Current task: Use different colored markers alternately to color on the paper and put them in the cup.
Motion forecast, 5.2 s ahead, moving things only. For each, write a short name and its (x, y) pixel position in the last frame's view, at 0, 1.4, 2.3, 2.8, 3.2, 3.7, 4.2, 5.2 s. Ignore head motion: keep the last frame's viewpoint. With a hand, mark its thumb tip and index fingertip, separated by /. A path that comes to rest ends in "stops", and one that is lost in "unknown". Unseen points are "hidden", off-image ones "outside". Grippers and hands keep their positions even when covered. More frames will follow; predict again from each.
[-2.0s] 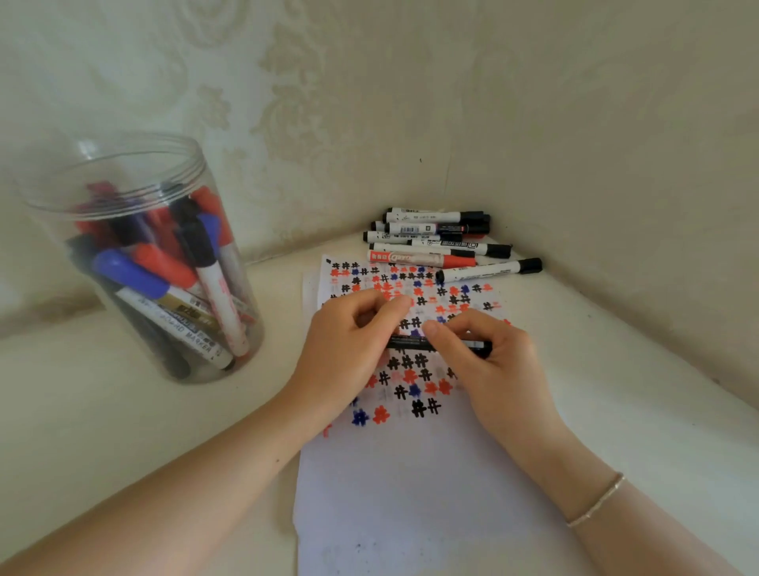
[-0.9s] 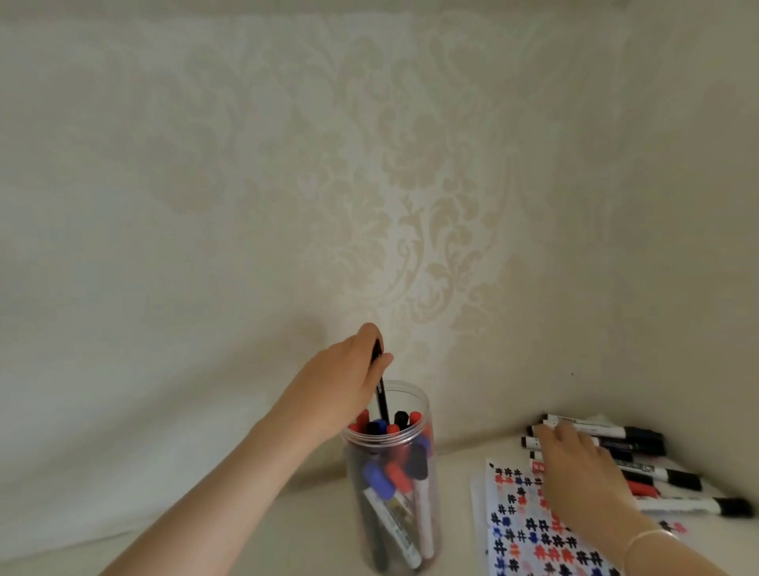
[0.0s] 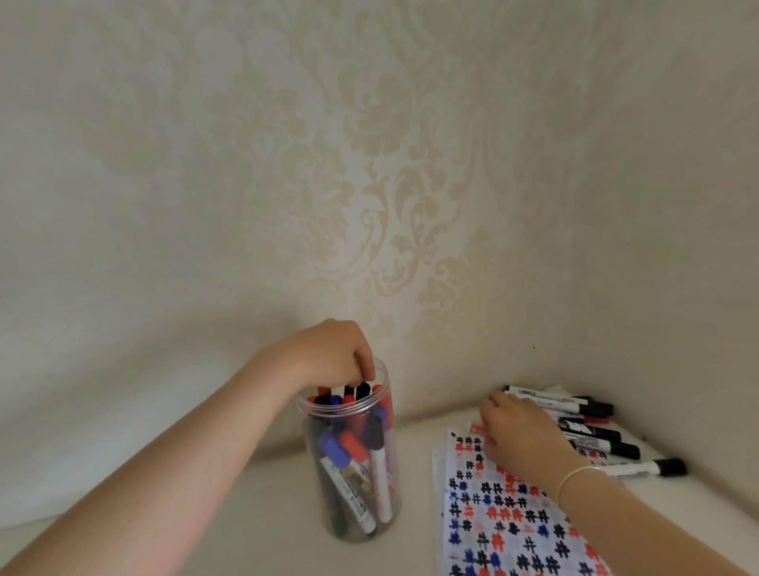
red and white marker: (504, 433) (613, 569) (603, 529) outside (655, 566) (649, 564) (650, 563) (674, 563)
left hand: (352, 374)/(374, 380) (601, 557)/outside (588, 547)/(600, 562) (553, 547)/(535, 550) (547, 550)/(527, 556) (557, 573)/(520, 565) (557, 572)/(523, 564) (559, 556)/(566, 505)
right hand: (485, 428)/(481, 414) (549, 503)/(595, 550) (543, 490)/(566, 518) (577, 553)/(611, 561) (603, 561)/outside (599, 562)/outside (598, 559)/outside (637, 504)/(614, 515)

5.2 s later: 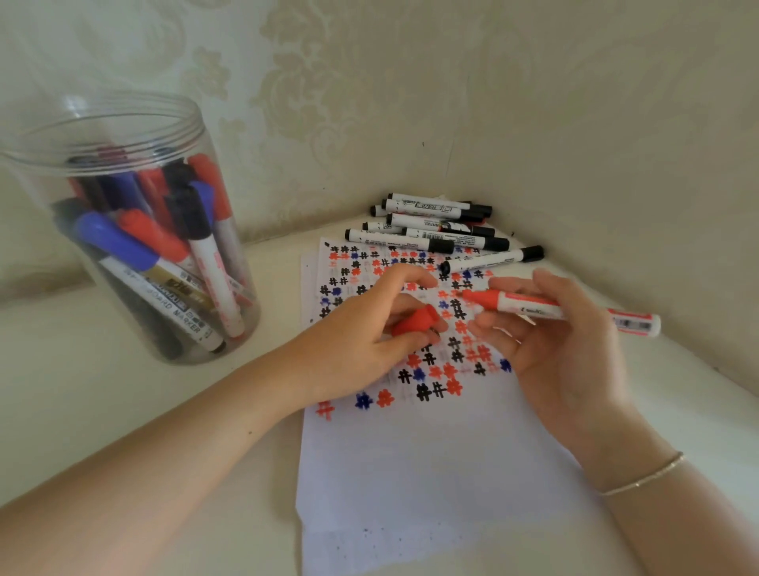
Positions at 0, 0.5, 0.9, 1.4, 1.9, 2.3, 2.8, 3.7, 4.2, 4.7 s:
red and white marker: (557, 310) (491, 323) (471, 317) (448, 335) (421, 213) outside (112, 97) hidden hidden hidden
white marker with black cap: (400, 241) (400, 241) (400, 241) (400, 241) (400, 241) (398, 243) (396, 245) (389, 132) (511, 176) (592, 201)
left hand: (434, 335)/(445, 288) (444, 351)/(442, 323) (435, 309)/(437, 323) (445, 309)/(421, 331) (425, 182)/(400, 143) unknown
right hand: (518, 272)/(495, 286) (464, 298)/(473, 321) (521, 266)/(516, 304) (453, 292)/(480, 343) (455, 192)/(437, 248) (226, 52)/(206, 25) (376, 248)/(359, 228) (382, 99)/(386, 98) (422, 188)/(447, 221) (506, 189)/(491, 216)

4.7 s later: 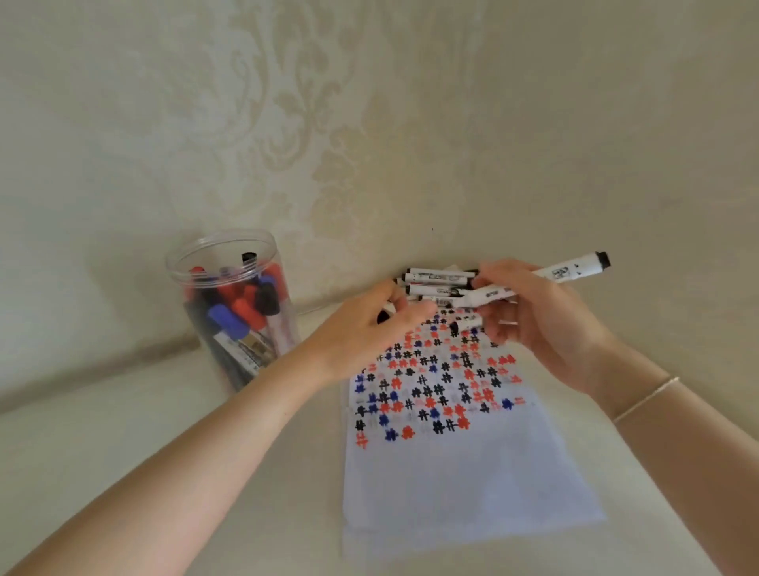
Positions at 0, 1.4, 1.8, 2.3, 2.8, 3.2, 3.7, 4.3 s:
white marker with black cap: (534, 280) (526, 359) (530, 355) (524, 354) (553, 359) (520, 363) (486, 357) (461, 357)
left hand: (438, 302)/(416, 320) (468, 396)/(433, 387) (468, 396)/(432, 386) (468, 397)/(433, 386) (466, 371)/(467, 331) (471, 385)/(477, 348) (457, 353)/(452, 370) (447, 326)/(433, 358)
right hand: (477, 274)/(469, 292) (482, 380)/(495, 397) (482, 376)/(499, 392) (485, 379)/(502, 390) (521, 333)/(514, 343) (491, 345)/(498, 358) (528, 325)/(530, 353) (490, 327)/(508, 367)

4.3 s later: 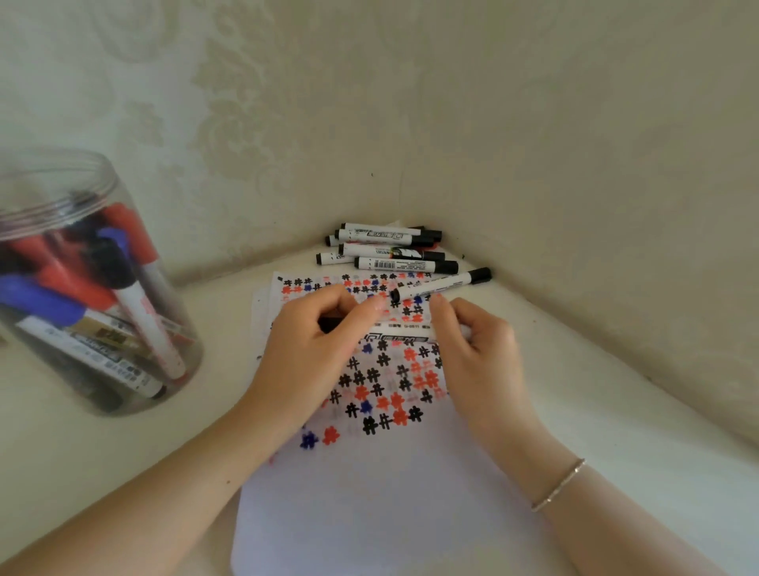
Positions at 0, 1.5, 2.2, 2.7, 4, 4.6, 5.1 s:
white marker with black cap: (401, 333) outside (51, 201) hidden hidden hidden hidden
white marker with black cap: (406, 265) (323, 221) (282, 229) (343, 250) (419, 237) (492, 337) (491, 335)
left hand: (382, 298)/(365, 339) outside (88, 184)/(36, 189) (65, 219)/(45, 240) (357, 249)/(336, 237) (425, 368)/(375, 362) (421, 389)/(373, 362)
right hand: (435, 297)/(456, 347) (298, 215)/(290, 211) (259, 231)/(248, 214) (299, 234)/(309, 230) (386, 209)/(377, 227) (446, 355)/(453, 365) (449, 362)/(463, 372)

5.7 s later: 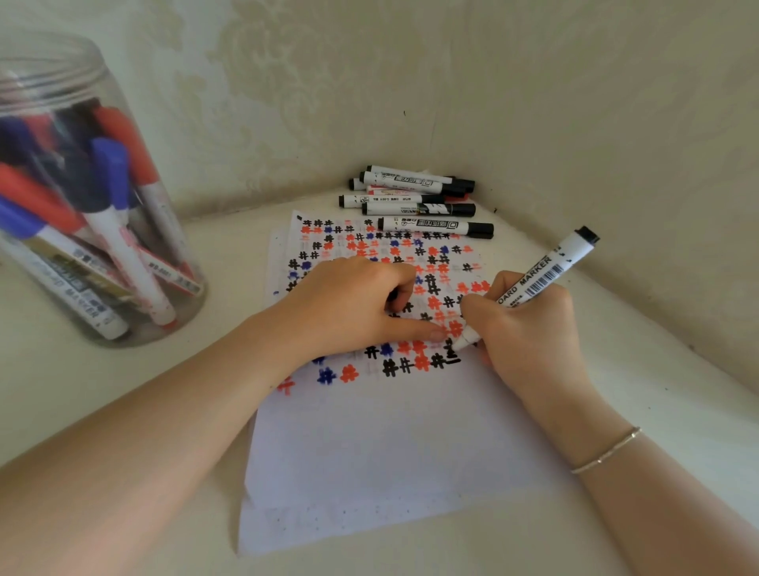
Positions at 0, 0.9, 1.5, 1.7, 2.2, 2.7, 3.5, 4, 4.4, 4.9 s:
white marker with black cap: (527, 289) (572, 282) (516, 282) (490, 285) (476, 280) (444, 289) (439, 252) outside outside outside
marker with half-black, half-white barrel: (419, 209) (419, 209) (419, 209) (419, 209) (419, 209) (419, 209) (419, 209) (419, 209) (419, 209) (346, 183)
left hand: (448, 335)/(394, 309) (426, 281)/(412, 272) (435, 297)/(432, 256) (440, 307)/(443, 273) (443, 282)/(429, 289) (431, 243)/(384, 282) (428, 215)/(409, 237) unknown
right hand: (475, 310)/(490, 324) (487, 254)/(511, 274) (492, 259)/(510, 272) (479, 259)/(493, 279) (500, 245)/(509, 262) (475, 243)/(506, 300) (489, 222)/(510, 280) (326, 116)/(328, 138) (363, 209)/(360, 175) (293, 188)/(284, 173)

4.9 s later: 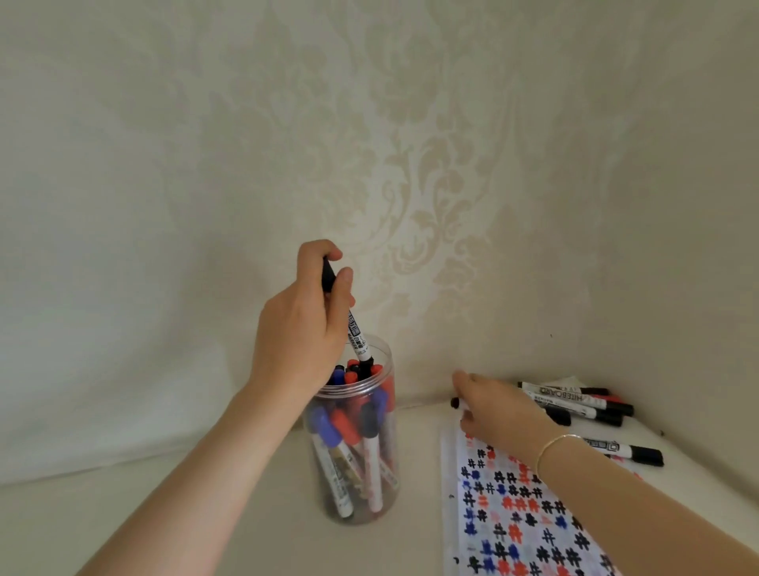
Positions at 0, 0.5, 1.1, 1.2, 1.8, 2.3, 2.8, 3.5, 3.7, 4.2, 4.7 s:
white marker with black cap: (349, 318) (363, 368) hidden hidden hidden hidden hidden hidden hidden hidden hidden
marker with half-black, half-white barrel: (512, 410) (431, 394) (458, 391) (477, 382) (562, 396) (585, 419) (593, 422) (599, 406) (587, 404) (567, 465) (618, 445)
left hand: (347, 271)/(340, 256) (368, 325)/(378, 345) (380, 354)/(380, 353) (391, 315)/(391, 318) (544, 420)/(548, 424) (545, 444)/(540, 469) (553, 438)/(557, 472) (560, 443)/(568, 443) (570, 436)/(566, 461) (557, 494)/(548, 549) (567, 513)/(504, 499)
right hand: (465, 402)/(458, 388) (397, 337)/(400, 336) (434, 347)/(445, 335) (456, 330)/(465, 328) (511, 375)/(540, 396) (515, 412)/(527, 433) (528, 404)/(523, 434) (523, 388)/(553, 411) (514, 385)/(546, 423) (506, 462)/(527, 496) (552, 434)/(574, 458)

